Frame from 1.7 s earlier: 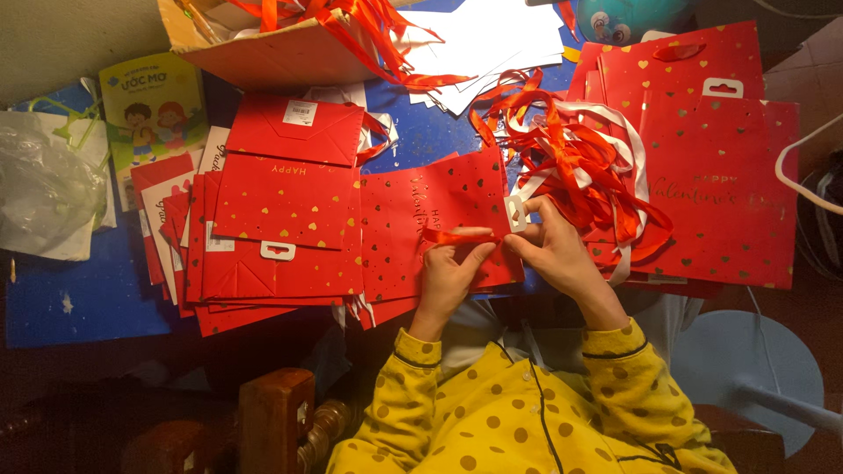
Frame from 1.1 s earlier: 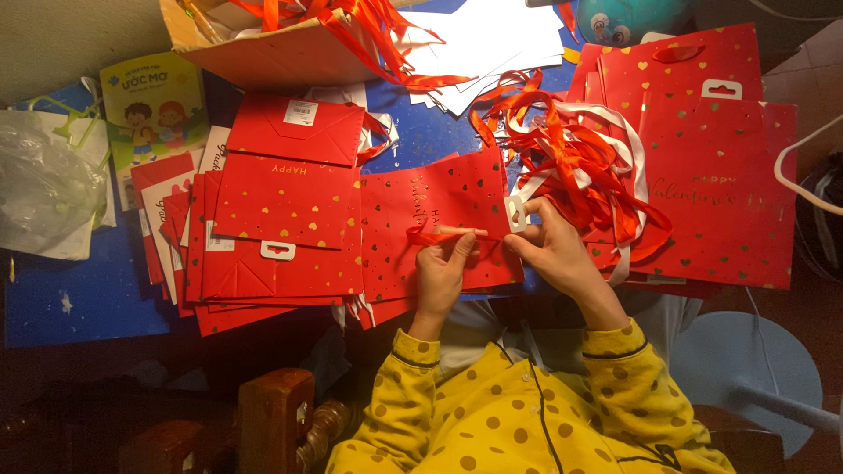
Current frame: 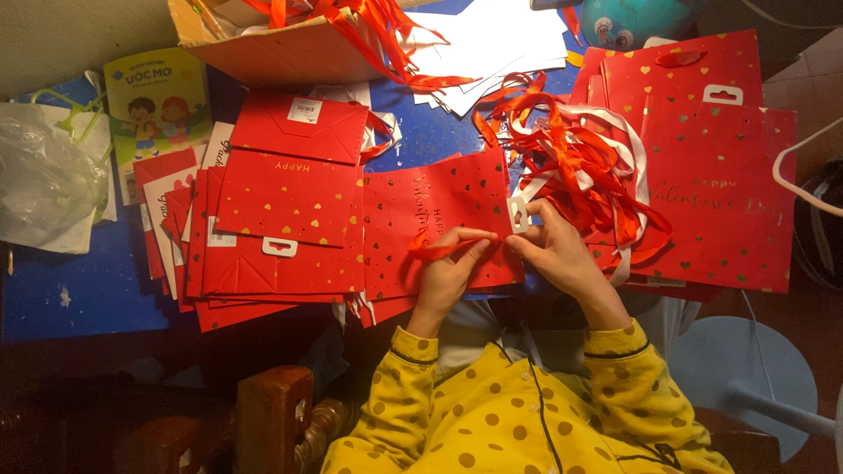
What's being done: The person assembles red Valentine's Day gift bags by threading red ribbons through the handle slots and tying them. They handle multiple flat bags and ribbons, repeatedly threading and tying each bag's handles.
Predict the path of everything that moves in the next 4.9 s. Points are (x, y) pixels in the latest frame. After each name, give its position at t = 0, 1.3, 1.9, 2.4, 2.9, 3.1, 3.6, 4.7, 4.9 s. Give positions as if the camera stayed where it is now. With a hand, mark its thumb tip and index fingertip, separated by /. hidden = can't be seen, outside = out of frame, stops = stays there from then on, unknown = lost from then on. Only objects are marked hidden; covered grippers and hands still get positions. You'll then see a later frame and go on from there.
red ribbon handle: (440, 249) (439, 247) (442, 230) (429, 237) (409, 260) (403, 263) (388, 258) (466, 249) (465, 249)
left hand: (486, 243)/(489, 233) (466, 238)/(469, 232) (451, 235)/(457, 226) (390, 225)/(405, 214) (350, 235)/(368, 218) (341, 241)/(361, 236) (299, 261)/(322, 257) (450, 189)/(456, 204) (457, 186)/(465, 199)
right hand: (511, 239)/(519, 221) (512, 240)/(519, 221) (514, 238)/(520, 221) (514, 238)/(520, 221) (515, 237)/(521, 219) (515, 236)/(521, 216) (516, 235)/(519, 203) (508, 223)/(512, 182) (502, 207)/(509, 166)

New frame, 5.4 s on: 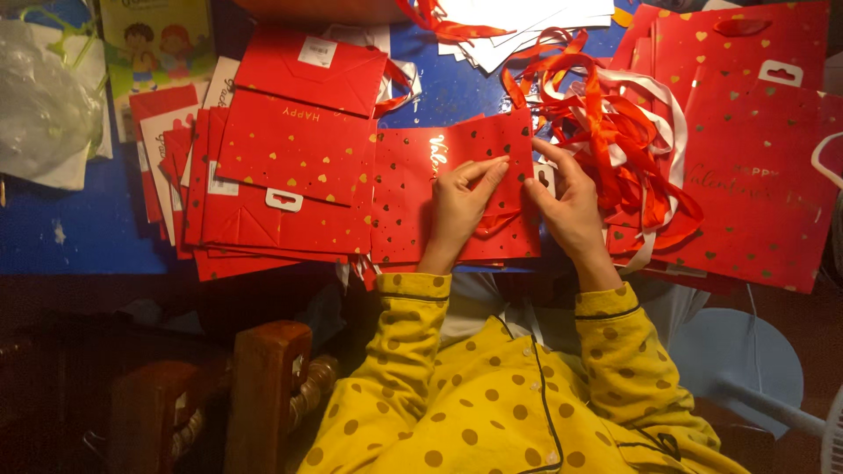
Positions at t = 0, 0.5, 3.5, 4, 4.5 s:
red ribbon handle: (487, 224) (492, 226) (506, 224) stops
left hand: (501, 166)/(502, 155) (505, 169)/(503, 165) (524, 173)/(516, 173) (523, 172)/(516, 172) (519, 169)/(510, 168)

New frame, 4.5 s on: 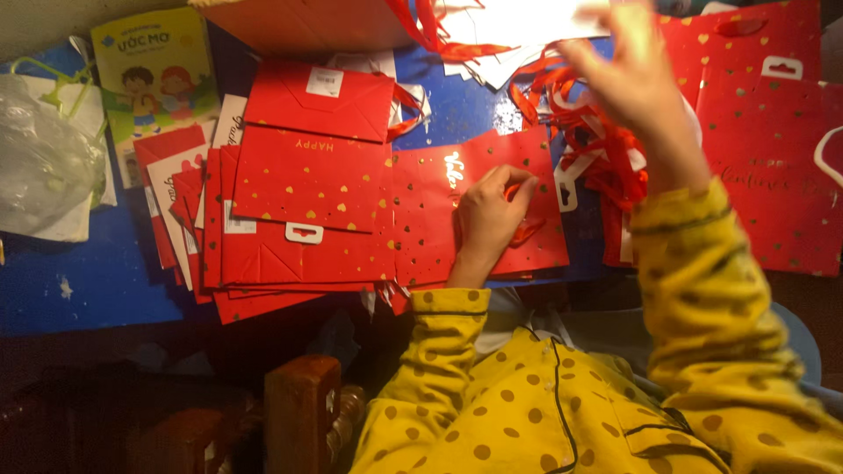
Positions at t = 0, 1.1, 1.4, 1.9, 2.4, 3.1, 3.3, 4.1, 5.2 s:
red ribbon handle: (523, 233) (517, 235) (516, 237) (505, 243) (500, 242) (502, 226) (503, 219) (509, 216) (532, 192)
left hand: (534, 179)/(524, 178) (524, 178)/(519, 173) (522, 176)/(516, 172) (515, 189)/(505, 189) (511, 184)/(502, 192) (508, 180)/(497, 190) (507, 180)/(495, 190) (518, 189)/(501, 197) (559, 272)/(523, 189)
right hand: (568, 44)/(580, 19) (542, 179)/(546, 145) (528, 179)/(528, 162) (548, 170)/(542, 165) (544, 176)/(537, 161) (551, 166)/(542, 163) (560, 172)/(558, 157) (556, 168)/(558, 161) (602, 164)/(593, 161)

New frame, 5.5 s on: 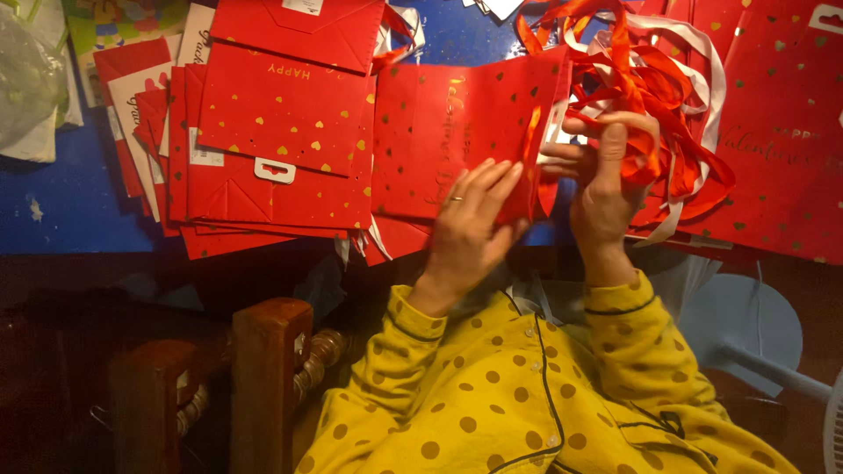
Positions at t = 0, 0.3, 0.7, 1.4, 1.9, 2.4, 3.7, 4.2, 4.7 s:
red Valentine gift bag with gold hearts: (464, 141) (466, 134) (476, 146) (531, 77) (495, 131) (505, 129) (501, 134) (455, 175) (454, 149)
red ribbon handle: (532, 136) (520, 128) (518, 136) (544, 95) (560, 69) (557, 73) (557, 73) (504, 94) (521, 102)
left hand: (522, 218)/(516, 165) (524, 221)/(493, 136) (471, 209)/(484, 174) (438, 66)/(445, 41) (481, 148)/(485, 120) (512, 190)/(502, 150) (432, 202)/(431, 192) (341, 228)/(378, 181) (391, 185)/(348, 147)
right hand: (614, 126)/(603, 117) (567, 132)/(550, 133) (528, 173)/(524, 150) (571, 85)/(606, 54) (560, 64)/(579, 17) (502, 164)/(470, 160) (495, 234)/(473, 184) (466, 233)/(443, 212) (456, 257)/(439, 206)

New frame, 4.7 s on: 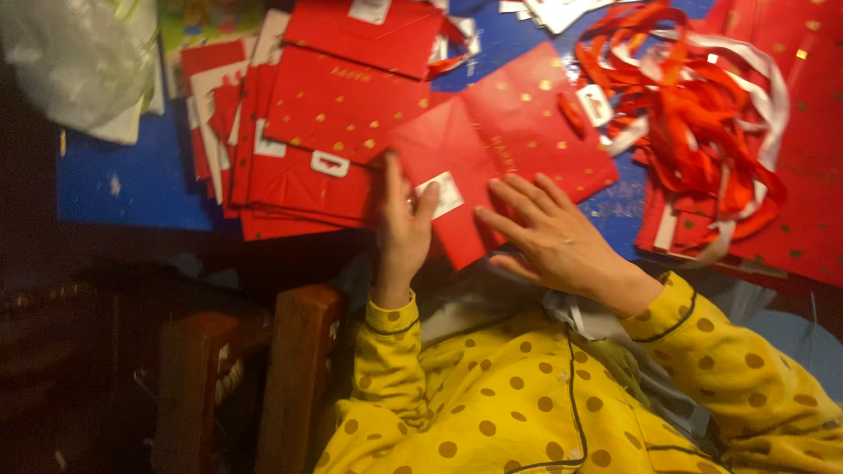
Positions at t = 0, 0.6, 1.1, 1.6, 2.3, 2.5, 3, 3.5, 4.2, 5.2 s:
red Valentine gift bag with gold hearts: (501, 154) (505, 148) (508, 145) (554, 68) stops
red Valentine gift bag with gold hearts: (353, 74) (351, 77) (377, 54) (308, 24) (501, 124) (484, 99) (466, 85) (506, 146) stops
red ribbon handle: hidden hidden hidden hidden hidden hidden hidden hidden (596, 176) (601, 200)
left hand: (434, 185)/(396, 147) (388, 157)/(323, 127) (360, 138)/(289, 138) (303, 109)/(311, 118) (568, 251)/(575, 241) (555, 222)/(563, 186) (501, 182)/(498, 140) (590, 190)/(585, 163) (572, 164)/(593, 151) (614, 208)/(618, 141)
right hand: (492, 260)/(480, 209) (471, 243)/(462, 194) (456, 247)/(447, 198) (456, 246)/(452, 195) (579, 170)/(579, 137) (598, 177)/(596, 137) (701, 179)/(712, 156) (680, 167)/(695, 142) (641, 188)/(632, 183) (607, 203)/(615, 195)

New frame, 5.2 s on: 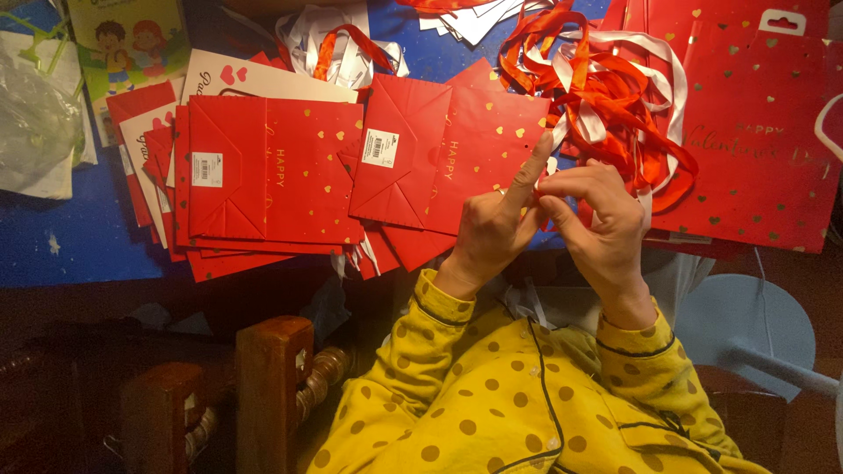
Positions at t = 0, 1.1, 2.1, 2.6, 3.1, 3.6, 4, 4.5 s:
red ribbon handle: (537, 195) (567, 213) (600, 229) (601, 228) (603, 228) (602, 226) (485, 188) (488, 181)
left hand: (553, 201)/(541, 138) (527, 201)/(494, 133) (493, 192)/(492, 187) (494, 196)/(498, 192) (481, 183)/(480, 183) (494, 191)/(498, 186) (465, 176)/(458, 161) (498, 195)/(478, 150)
right hand: (543, 198)/(548, 189) (558, 178)/(560, 168) (506, 196)/(509, 189) (509, 198)/(516, 192) (514, 197)/(521, 188) (518, 198)/(524, 188) stops

